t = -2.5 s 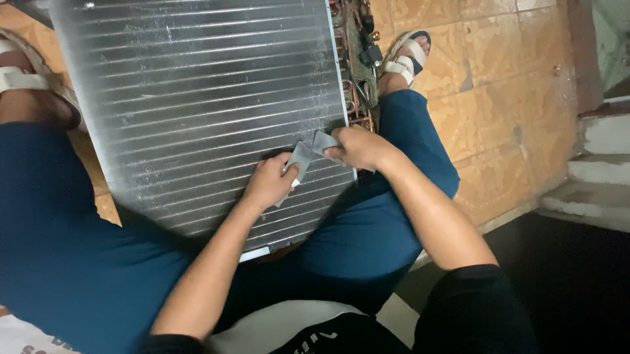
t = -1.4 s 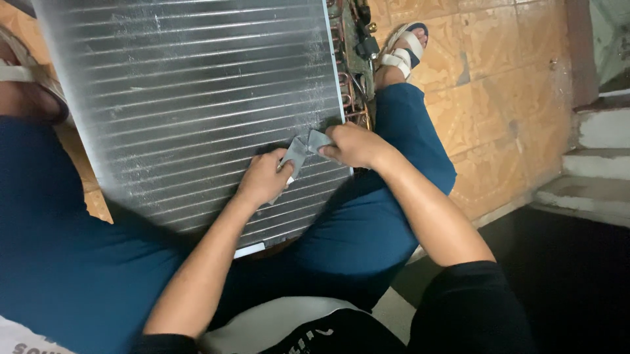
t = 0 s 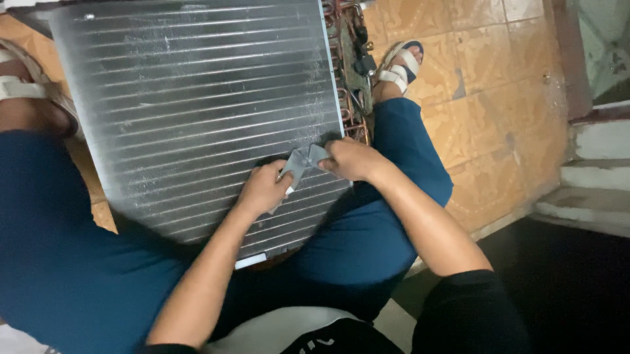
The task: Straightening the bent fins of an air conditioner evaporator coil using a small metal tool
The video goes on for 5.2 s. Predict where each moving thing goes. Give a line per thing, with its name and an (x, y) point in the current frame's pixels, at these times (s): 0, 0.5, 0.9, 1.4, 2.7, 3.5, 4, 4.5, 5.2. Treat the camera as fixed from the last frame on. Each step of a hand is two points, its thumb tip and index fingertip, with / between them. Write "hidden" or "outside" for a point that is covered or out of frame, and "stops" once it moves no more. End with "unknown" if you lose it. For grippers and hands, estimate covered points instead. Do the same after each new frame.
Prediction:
flat grey metal strip with white label: (291, 172) (294, 172) (295, 171) (295, 171) (290, 169) (293, 168) (294, 167) (300, 168) (275, 156)
flat grey metal strip: (321, 156) (320, 157) (319, 156) (320, 157) (321, 149) (317, 152) (316, 151) (321, 151) (325, 143)
left hand: (291, 176)/(288, 169) (293, 176)/(291, 168) (295, 177)/(290, 166) (294, 176)/(290, 166) (289, 172)/(289, 167) (294, 172)/(289, 163) (292, 174)/(291, 166) (301, 173)/(299, 162) (273, 163)/(273, 155)
right hand: (322, 166)/(331, 163) (322, 166)/(328, 159) (321, 164)/(325, 155) (323, 167)/(327, 158) (322, 162)/(326, 150) (323, 160)/(324, 150) (321, 161)/(327, 159) (320, 160)/(329, 157) (328, 154)/(333, 148)

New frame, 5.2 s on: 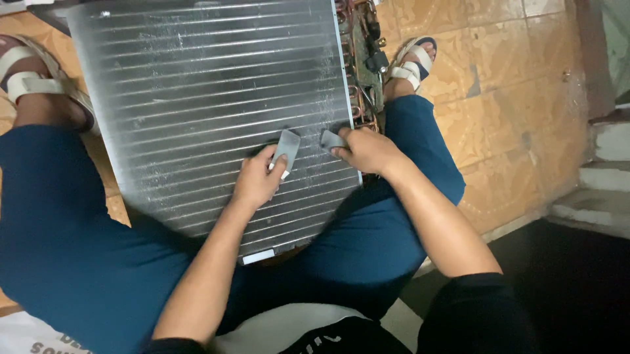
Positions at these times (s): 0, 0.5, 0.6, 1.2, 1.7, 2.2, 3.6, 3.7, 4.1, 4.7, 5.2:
flat grey metal strip with white label: (285, 153) (291, 160) (291, 161) (294, 160) stops
left hand: (282, 160)/(283, 153) (290, 166)/(284, 158) (291, 167)/(284, 158) (293, 167)/(286, 159) (293, 167)/(290, 160) (292, 166)/(290, 158) (295, 165)/(292, 154) (295, 165)/(293, 154) (296, 165)/(291, 154) (298, 163)/(294, 153) (291, 156)/(295, 145)
right hand: (338, 152)/(343, 146) (335, 153)/(340, 147) (336, 152)/(340, 147) (335, 151)/(340, 151) (338, 146)/(340, 130) (332, 149)/(332, 136) (330, 151)/(329, 138) (330, 151)/(329, 138) (330, 153)/(329, 140) (330, 153)/(330, 141) (333, 144)/(330, 134)

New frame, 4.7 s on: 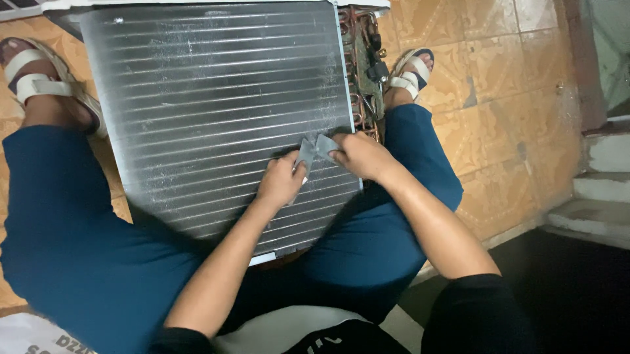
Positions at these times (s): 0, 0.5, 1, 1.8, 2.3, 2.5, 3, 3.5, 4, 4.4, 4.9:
right hand: (335, 157)/(335, 145) (339, 148)/(335, 139) (343, 153)/(344, 140) (338, 153)/(337, 143) (338, 154)/(336, 143) (337, 154)/(336, 143) (339, 156)/(338, 148) (338, 157)/(338, 146) (337, 158)/(340, 153) (337, 159)/(336, 152) (347, 151)/(346, 143)

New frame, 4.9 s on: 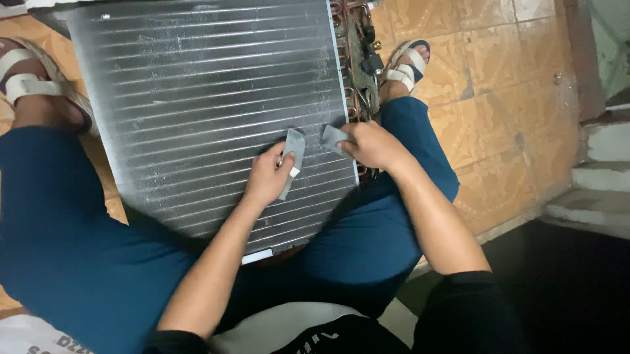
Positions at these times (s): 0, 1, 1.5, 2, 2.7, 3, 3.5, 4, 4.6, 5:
flat grey metal strip with white label: (292, 156) (305, 167) (302, 168) (300, 168) (300, 168) (301, 168) (286, 162) (295, 164) stops
flat grey metal strip: (336, 140) (329, 149) (330, 152) (329, 150) (327, 151) (325, 149) (332, 142) (326, 147) stops
left hand: (291, 158)/(293, 148) (304, 169)/(305, 160) (303, 170)/(303, 161) (304, 170)/(298, 161) (303, 170)/(299, 160) (301, 172)/(300, 162) (288, 163)/(288, 156) (295, 168)/(295, 160) (297, 168)/(296, 161) (300, 169)/(296, 161)
right hand: (342, 147)/(341, 139) (335, 156)/(335, 147) (337, 157)/(337, 150) (336, 157)/(336, 151) (335, 157)/(332, 148) (332, 155)/(333, 148) (335, 151)/(336, 140) (331, 154)/(330, 143) stops

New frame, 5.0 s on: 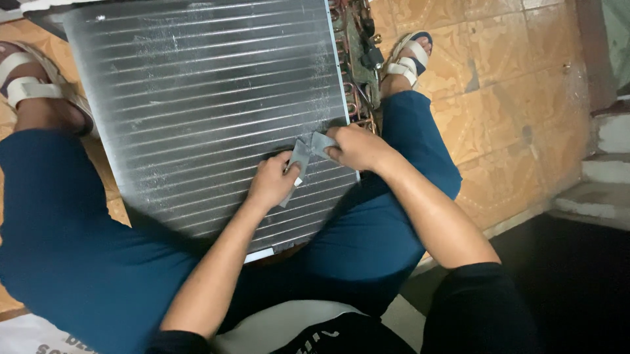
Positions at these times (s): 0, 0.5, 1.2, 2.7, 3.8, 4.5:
flat grey metal strip with white label: (298, 163) (299, 164) (290, 163) (293, 160) (290, 155) (294, 150)
flat grey metal strip: (325, 145) (325, 147) (329, 150) (333, 136) (336, 117) (343, 126)
left hand: (300, 167)/(296, 159) (298, 167)/(298, 159) (290, 165)/(291, 157) (293, 161)/(297, 151) (289, 156)/(290, 150) (297, 168)/(288, 145)
right hand: (329, 153)/(329, 142) (330, 153)/(330, 143) (334, 156)/(333, 149) (337, 141)/(340, 137) (340, 132)/(336, 115) (347, 137)/(358, 131)

